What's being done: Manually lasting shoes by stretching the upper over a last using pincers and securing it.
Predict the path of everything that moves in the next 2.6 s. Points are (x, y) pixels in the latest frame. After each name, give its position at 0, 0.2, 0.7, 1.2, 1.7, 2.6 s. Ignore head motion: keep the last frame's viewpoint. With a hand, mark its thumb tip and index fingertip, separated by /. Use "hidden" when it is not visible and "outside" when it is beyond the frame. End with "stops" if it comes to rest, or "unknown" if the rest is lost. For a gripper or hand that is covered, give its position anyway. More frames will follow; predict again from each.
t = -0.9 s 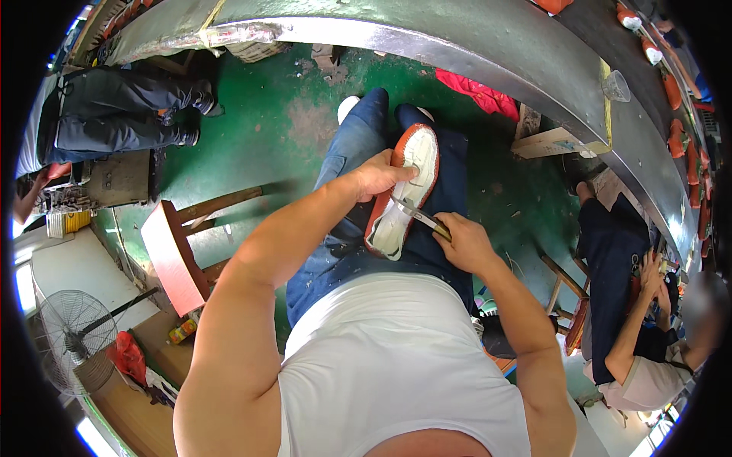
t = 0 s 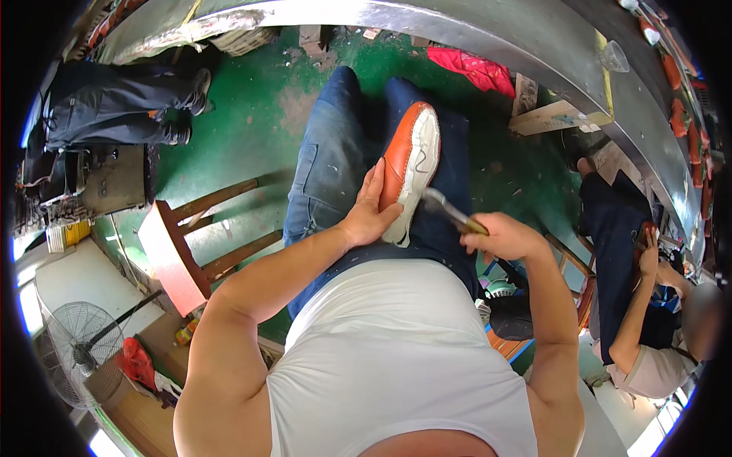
orange shoe on a green last: (409, 169) (412, 169) (401, 168) (416, 53) (408, 57) (445, 31)
metal lasting pincers: (455, 215) (428, 193) (464, 181) (442, 237) stops
left hand: (402, 208)/(380, 161) (403, 208)/(378, 158) (392, 195)/(378, 153) (369, 31)/(436, 41) (363, 43)/(428, 51) (407, 13)/(448, 23)
right hand: (463, 237)/(462, 240) (443, 204)/(444, 201) (467, 185)/(458, 203) (460, 208)/(473, 179) (436, 152)/(432, 136) (462, 63)/(487, 5)

